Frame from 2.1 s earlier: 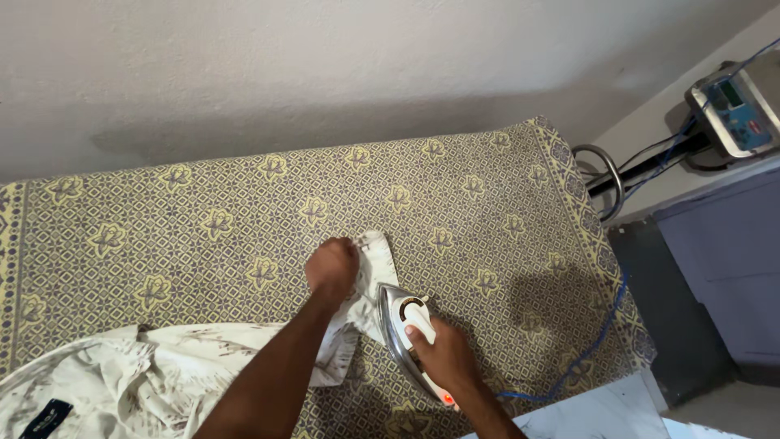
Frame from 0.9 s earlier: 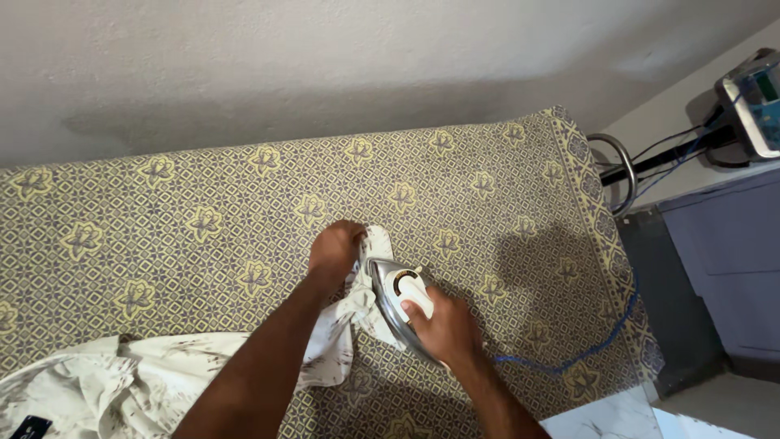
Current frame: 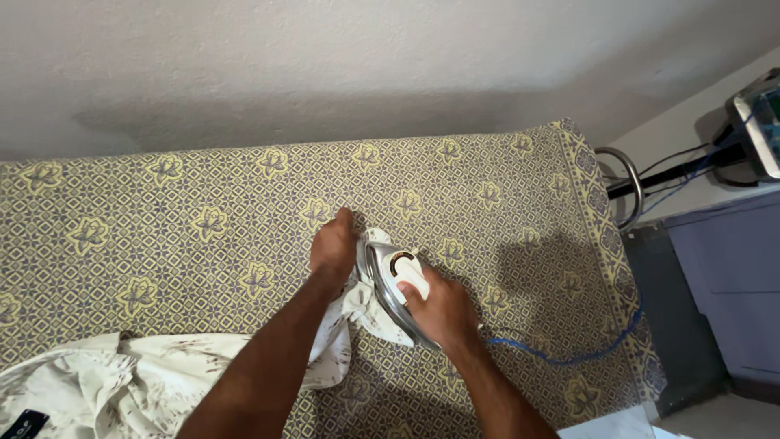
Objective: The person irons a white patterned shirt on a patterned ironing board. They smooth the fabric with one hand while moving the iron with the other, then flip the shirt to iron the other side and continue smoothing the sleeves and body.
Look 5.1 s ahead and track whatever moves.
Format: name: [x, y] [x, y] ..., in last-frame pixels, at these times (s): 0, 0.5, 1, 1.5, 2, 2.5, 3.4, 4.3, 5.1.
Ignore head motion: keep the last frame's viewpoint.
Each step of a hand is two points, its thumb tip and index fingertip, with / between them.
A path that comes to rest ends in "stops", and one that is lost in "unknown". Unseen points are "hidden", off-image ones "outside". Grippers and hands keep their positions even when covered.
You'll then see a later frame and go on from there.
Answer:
white and chrome electric iron: [403, 290] [398, 281] [397, 277] [411, 296] [405, 285] [410, 290] [430, 313] [418, 298] [410, 278]
white patterned shirt: [158, 388] [146, 394] outside stops
left hand: [353, 228]/[347, 225] [337, 240]/[338, 237] [380, 438]/[389, 418] outside/[386, 416] outside/[375, 428] outside/[390, 411] outside/[391, 401] outside/[394, 400] [386, 362]/[393, 329]
right hand: [400, 285]/[421, 272] [394, 277]/[414, 262] [390, 259]/[411, 252] [405, 280]/[423, 269] [389, 262]/[413, 243] [394, 281]/[408, 265] [418, 318]/[420, 296] [402, 292]/[420, 279] [394, 266]/[406, 256]

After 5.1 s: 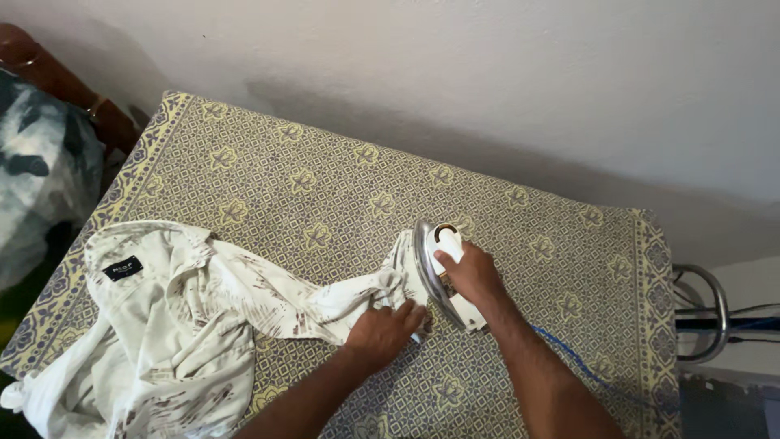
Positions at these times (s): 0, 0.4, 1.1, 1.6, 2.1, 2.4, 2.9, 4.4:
white and chrome electric iron: [447, 272] [447, 294] [447, 319] [459, 338] [447, 353] [439, 352] [431, 366] [436, 377]
left hand: [401, 333]/[417, 310] [395, 335]/[400, 326] [389, 350]/[390, 342] [377, 361]/[393, 340] [372, 371]/[388, 350] [370, 370]/[389, 353] [369, 367]/[384, 353] [377, 335]/[386, 325]
right hand: [438, 255]/[451, 255] [436, 279]/[455, 278] [438, 310]/[455, 305] [458, 331]/[461, 328] [437, 335]/[444, 352] [431, 333]/[438, 351] [429, 338]/[433, 363] [425, 350]/[435, 365]

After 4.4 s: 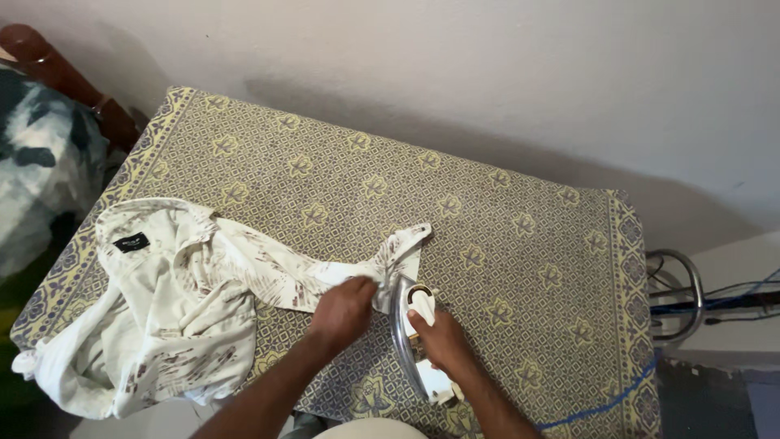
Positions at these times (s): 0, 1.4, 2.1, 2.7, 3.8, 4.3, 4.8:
white and chrome electric iron: [422, 338] [544, 283] [539, 326] [542, 307] [438, 339] [451, 315] [444, 288]
left hand: [365, 300]/[373, 290] [410, 239]/[410, 231] [397, 297]/[408, 288] [390, 359]/[406, 329] [375, 328]/[382, 319] [368, 337]/[378, 320] [356, 349]/[367, 330]
right hand: [411, 313]/[421, 329] [531, 301]/[529, 299] [518, 340]/[526, 331] [519, 330]/[526, 330] [432, 328]/[441, 326] [451, 326]/[454, 310] [453, 296]/[451, 292]

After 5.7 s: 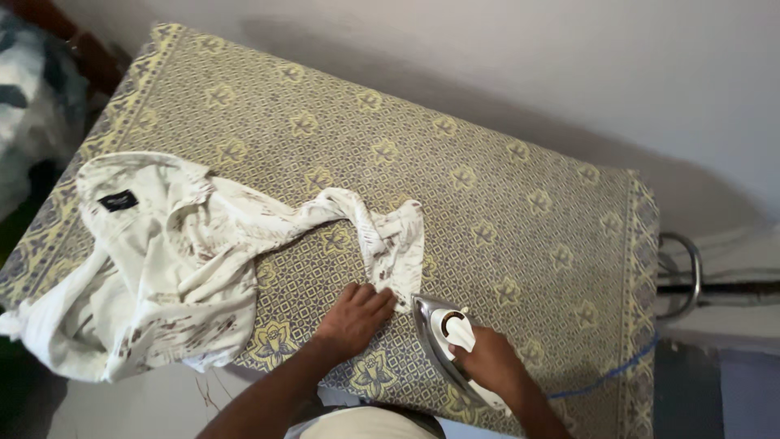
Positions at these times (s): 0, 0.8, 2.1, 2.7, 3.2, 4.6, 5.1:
white and chrome electric iron: [456, 351] [397, 363] [444, 305] [435, 286] [436, 288] [443, 263] [437, 281]
left hand: [378, 320]/[394, 296] [357, 309]/[382, 293] [349, 313]/[379, 296] [357, 318]/[378, 298] [366, 309]/[379, 280] [347, 316]/[369, 291] [366, 228]/[371, 219]
right hand: [451, 348]/[461, 341] [401, 352]/[406, 360] [429, 309]/[441, 293] [426, 286]/[438, 276] [423, 281]/[437, 273] [430, 275]/[445, 261] [420, 275]/[434, 264]

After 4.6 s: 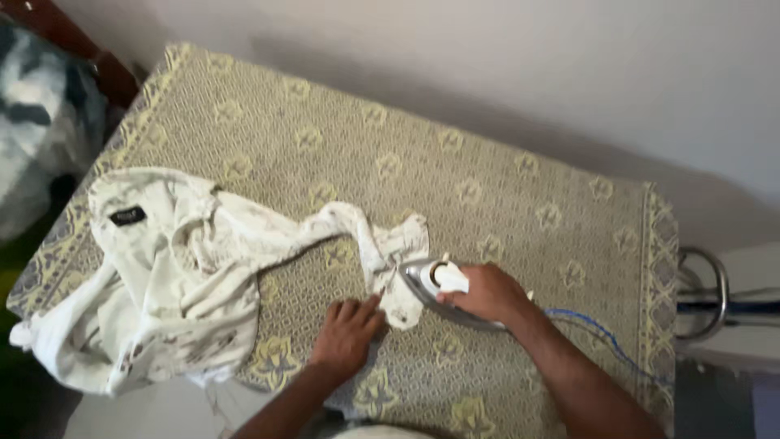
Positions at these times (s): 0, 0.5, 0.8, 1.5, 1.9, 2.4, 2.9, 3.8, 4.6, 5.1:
white and chrome electric iron: [453, 293] [447, 311] [446, 306] [445, 296] [438, 282] [440, 277] [435, 269] [429, 272] [430, 252] [431, 261]
white patterned shirt: [210, 268] [214, 264] [216, 255] [229, 245] [223, 251] [227, 252] [222, 259] [209, 272] stops
left hand: [356, 345]/[378, 319] [376, 256]/[380, 246] [412, 242]/[399, 228] [419, 236]/[423, 215] [414, 225]/[420, 217] [415, 211]/[418, 206] [398, 217]/[395, 217] [366, 340]/[374, 312] [370, 335]/[377, 308] [372, 336]/[379, 308]
right hand: [440, 306]/[456, 290] [430, 305]/[444, 294] [428, 307]/[449, 299] [426, 301]/[452, 295] [420, 283]/[443, 279] [425, 276]/[448, 274] [422, 261]/[444, 261] [426, 251]/[436, 253] [429, 223]/[433, 243] [429, 236]/[434, 252]

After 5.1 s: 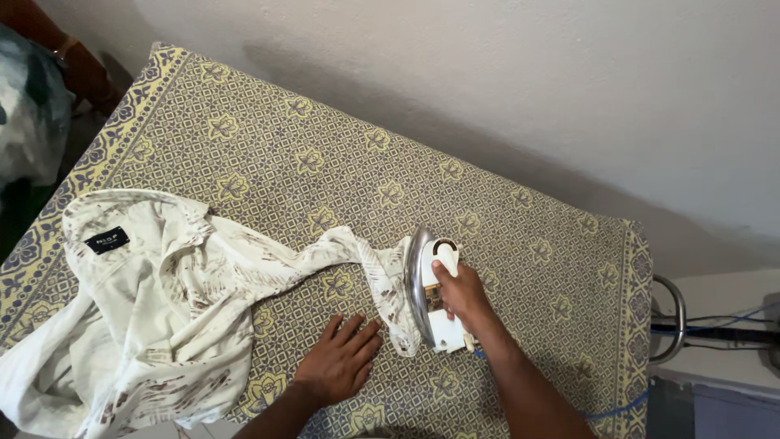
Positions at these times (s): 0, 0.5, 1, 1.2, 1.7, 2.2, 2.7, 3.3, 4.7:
white and chrome electric iron: [435, 290] [435, 274] [432, 299] [438, 307] [438, 298] [450, 328] [451, 326] [444, 302] [457, 351]
left hand: [371, 367]/[378, 335] [370, 368]/[377, 338] [369, 368]/[375, 337] [370, 367]/[377, 336] [370, 367]/[377, 335] [370, 368]/[375, 336] [369, 368]/[376, 336] [368, 370]/[375, 337] [364, 375]/[374, 363]
right hand: [435, 264]/[437, 280] [435, 244]/[438, 261] [429, 272]/[434, 291] [433, 286]/[440, 305] [433, 282]/[442, 295] [453, 335]/[448, 322] [456, 327]/[452, 319] [443, 289]/[446, 294] [464, 359]/[461, 346]

